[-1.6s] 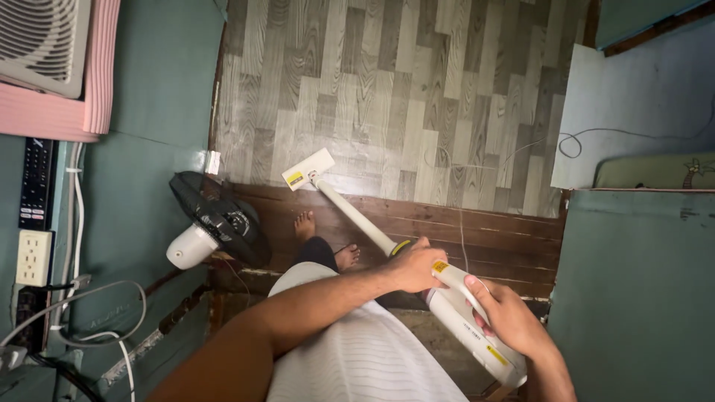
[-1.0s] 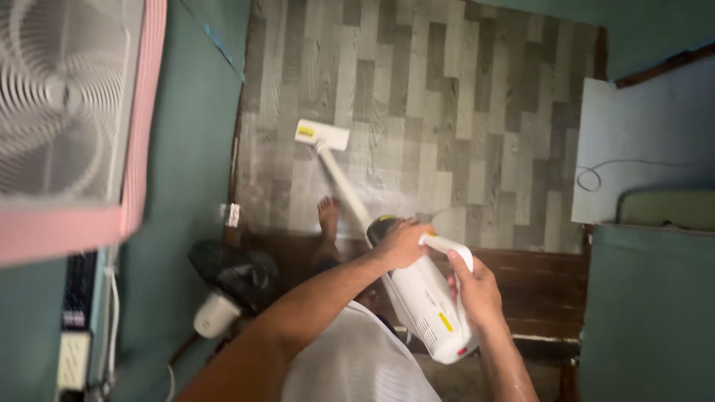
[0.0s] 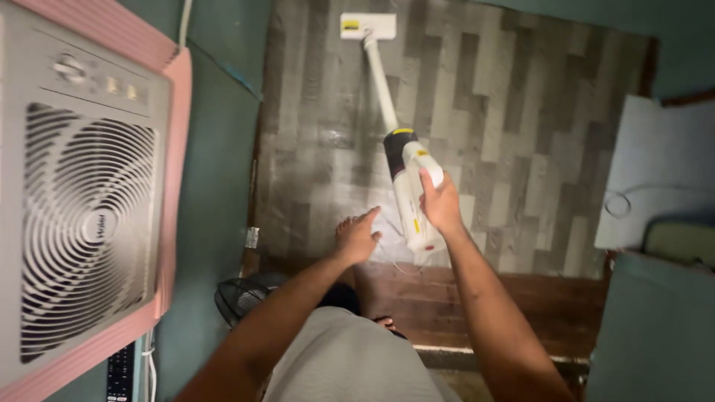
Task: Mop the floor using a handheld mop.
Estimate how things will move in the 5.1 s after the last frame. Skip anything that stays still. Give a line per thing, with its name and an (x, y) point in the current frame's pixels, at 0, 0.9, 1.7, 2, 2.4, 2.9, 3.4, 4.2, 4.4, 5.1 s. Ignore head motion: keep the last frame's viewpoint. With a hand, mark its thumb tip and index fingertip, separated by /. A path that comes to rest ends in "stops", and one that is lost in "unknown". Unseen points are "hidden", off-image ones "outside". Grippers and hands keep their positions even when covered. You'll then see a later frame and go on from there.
white corded stick mop/vacuum with yellow labels: (399, 138) outside (475, 271) (473, 162) (484, 111) (527, 263) outside (561, 327) (564, 244) (590, 134)
left hand: (379, 235)/(377, 208) outside (487, 308)/(489, 272) (476, 228)/(476, 187) (475, 207)/(471, 169) (503, 294)/(513, 255) outside (556, 370)/(567, 356) (561, 284)/(572, 263) (572, 197)/(587, 161)
right hand: (422, 173)/(425, 182) outside (508, 324)/(505, 322) (497, 195)/(497, 203) (487, 146)/(498, 153) (554, 322)/(559, 325) outside (604, 398)/(594, 398) (602, 296)/(590, 299) (588, 173)/(589, 180)

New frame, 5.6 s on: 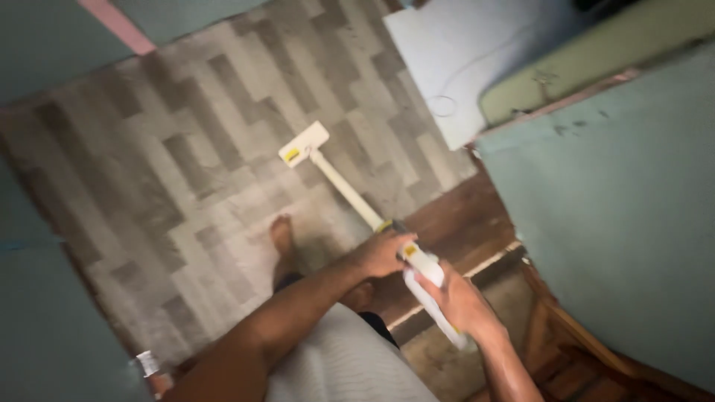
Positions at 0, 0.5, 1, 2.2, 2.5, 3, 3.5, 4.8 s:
white corded stick mop/vacuum with yellow labels: (388, 229) (465, 333) (417, 223) (405, 110) (484, 202) (567, 280) (541, 220) outside
left hand: (409, 264)/(415, 232) (496, 383)/(497, 353) (437, 261)/(438, 246) (400, 165)/(397, 136) (493, 234)/(502, 202) (605, 320)/(604, 295) (572, 252)/(567, 231) (443, 73)/(434, 54)
right hand: (419, 275)/(431, 263) (529, 398)/(533, 397) (447, 266)/(452, 254) (432, 139)/(445, 140) (533, 235)/(538, 233) (660, 325)/(660, 330) (604, 255)/(607, 254) (455, 6)/(455, 23)

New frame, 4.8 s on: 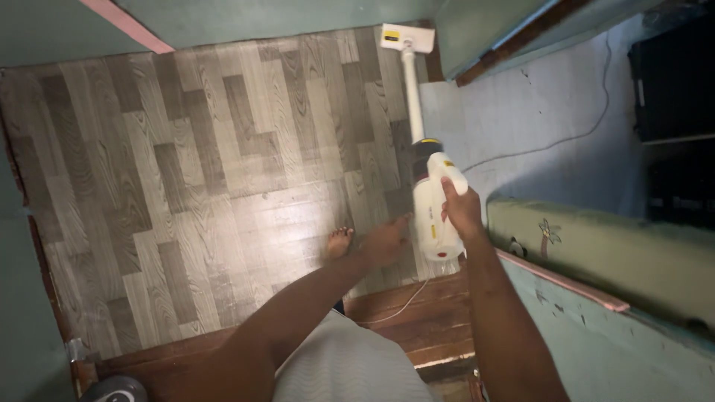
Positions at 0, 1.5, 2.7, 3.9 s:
white corded stick mop/vacuum with yellow labels: (426, 150) (407, 311) (435, 212) (495, 165)
left hand: (408, 242)/(409, 215) (434, 347)/(441, 323) (455, 282)/(468, 237) (550, 188)/(551, 162)
right hand: (444, 180)/(443, 190) (469, 368)/(450, 368) (512, 236)/(498, 252) (573, 190)/(600, 202)

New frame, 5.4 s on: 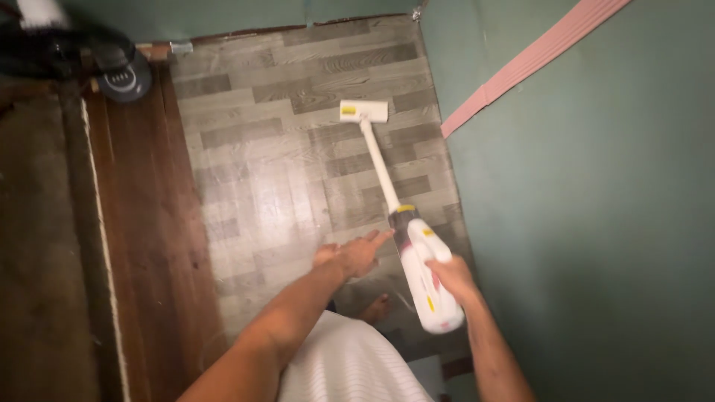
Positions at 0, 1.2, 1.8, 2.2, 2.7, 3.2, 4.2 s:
white corded stick mop/vacuum with yellow labels: (403, 214) (379, 169) (365, 116) (441, 197) (448, 211) (328, 183) (257, 203)
left hand: (378, 266)/(392, 231) (413, 212)/(395, 178) (383, 198)/(367, 171) (467, 218)/(450, 181) (497, 227)/(490, 204) (375, 184)/(362, 167) (303, 190)/(260, 183)
right hand: (429, 265)/(430, 273) (421, 187)/(421, 197) (401, 116)/(403, 137) (505, 203)/(521, 222) (518, 215)/(524, 220) (375, 192)/(383, 183) (290, 166)/(315, 160)

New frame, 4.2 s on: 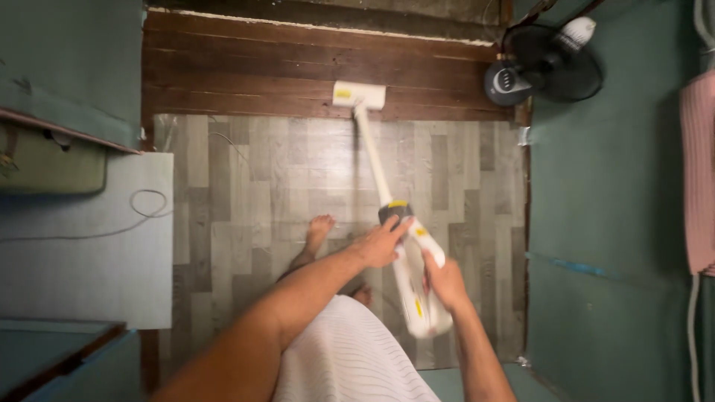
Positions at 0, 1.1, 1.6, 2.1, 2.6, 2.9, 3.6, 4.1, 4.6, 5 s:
white corded stick mop/vacuum with yellow labels: (393, 210) (355, 249) (325, 205) (396, 184) (331, 134) (367, 124) (442, 123) (273, 103) (198, 87) (197, 80)
left hand: (397, 256)/(411, 217) (378, 281)/(387, 272) (361, 245)/(369, 225) (444, 215)/(442, 197) (370, 154)/(358, 130) (403, 136)/(399, 120) (490, 140)/(486, 123) (322, 119)/(311, 96) (257, 109)/(238, 85) (253, 87)/(229, 78)
right hand: (424, 253)/(425, 277) (372, 311)/(387, 302) (355, 254)/(378, 243) (446, 206)/(468, 199) (373, 154)/(382, 144) (417, 134)/(423, 125) (509, 121)/(518, 120) (306, 103)/(324, 99) (220, 89)/(242, 81) (220, 70)/(239, 79)

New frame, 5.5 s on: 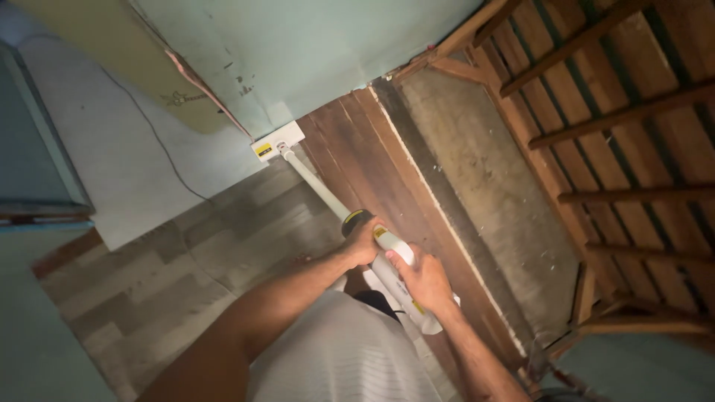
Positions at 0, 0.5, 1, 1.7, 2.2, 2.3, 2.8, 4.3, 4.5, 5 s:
white corded stick mop/vacuum with yellow labels: (355, 220) (396, 199) (427, 181) (443, 175) (421, 188) (418, 191) (348, 233) outside outside (269, 318)
left hand: (384, 242)/(386, 227) (418, 220)/(421, 205) (449, 201)/(452, 189) (462, 199)/(467, 183) (447, 214)/(446, 199) (441, 216)/(440, 201) (381, 260)/(381, 241) outside outside (272, 351)/(291, 327)
right hand: (388, 254)/(398, 252) (434, 226)/(437, 229) (462, 209)/(468, 218) (478, 204)/(480, 213) (459, 224)/(462, 228) (451, 227)/(455, 231) (382, 276)/(393, 280) outside outside (253, 398)/(275, 374)

